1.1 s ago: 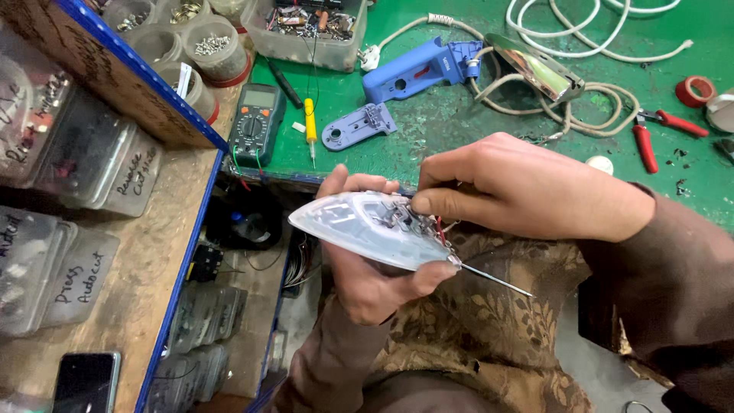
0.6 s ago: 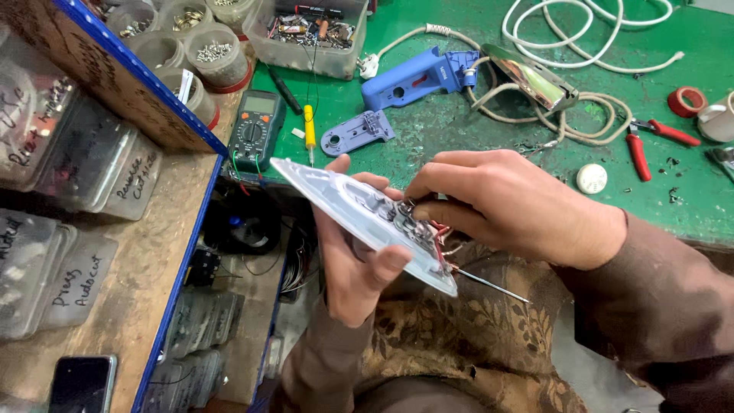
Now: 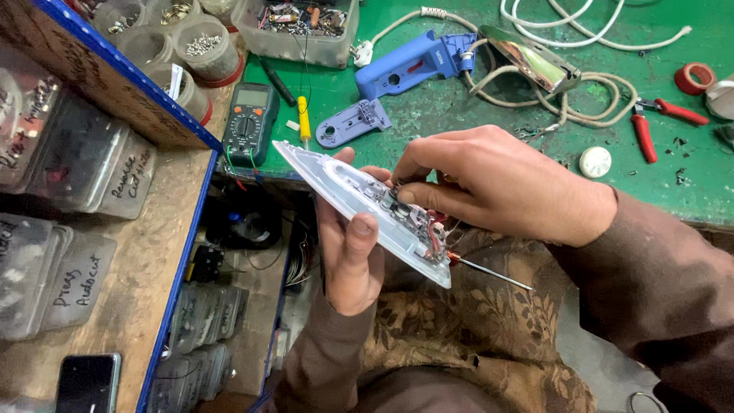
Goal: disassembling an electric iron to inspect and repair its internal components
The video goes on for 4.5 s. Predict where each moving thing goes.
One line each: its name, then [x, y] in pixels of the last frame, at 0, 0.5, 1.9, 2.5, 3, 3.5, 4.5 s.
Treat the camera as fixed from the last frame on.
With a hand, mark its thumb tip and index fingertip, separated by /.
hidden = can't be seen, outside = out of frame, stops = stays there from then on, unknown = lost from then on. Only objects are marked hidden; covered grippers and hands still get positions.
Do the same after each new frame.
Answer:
iron soleplate with thermostat and wires: [369, 216] [368, 216] [356, 234] [349, 232] [352, 229] [357, 250] [363, 251]
long red-handled screwdriver: [466, 263] [466, 263] [466, 263] [491, 268] [570, 223] [588, 177] [555, 167]
left hand: [366, 220]/[346, 155] [344, 233]/[347, 152] [309, 208]/[347, 193] [300, 204]/[343, 188] [299, 195]/[349, 191] [314, 199]/[369, 203] [320, 201]/[372, 204]
right hand: [401, 200]/[403, 186] [399, 203]/[399, 188] [440, 171]/[424, 156] [425, 253]/[419, 234] [581, 153]/[581, 143] [733, 88]/outside outside

